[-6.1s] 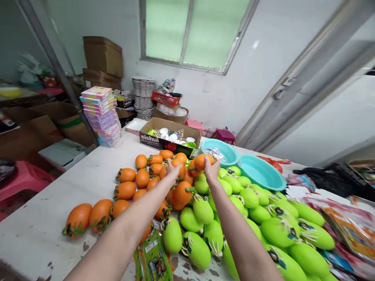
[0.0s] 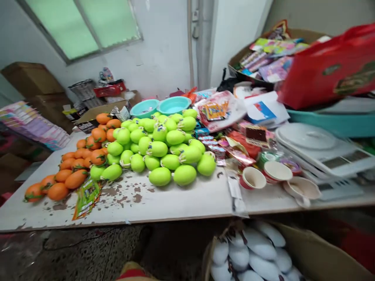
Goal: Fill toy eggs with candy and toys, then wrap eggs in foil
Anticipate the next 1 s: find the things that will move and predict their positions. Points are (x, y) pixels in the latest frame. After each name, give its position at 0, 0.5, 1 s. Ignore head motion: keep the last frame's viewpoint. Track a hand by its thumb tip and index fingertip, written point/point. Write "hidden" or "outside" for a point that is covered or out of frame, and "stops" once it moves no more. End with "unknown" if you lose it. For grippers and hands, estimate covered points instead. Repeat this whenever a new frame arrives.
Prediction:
white toy egg: hidden (71, 155) (91, 141)
white toy egg: hidden (115, 159) (112, 124)
right hand: (264, 243)/(232, 219) (104, 153)/(123, 144) (101, 117)/(116, 114)

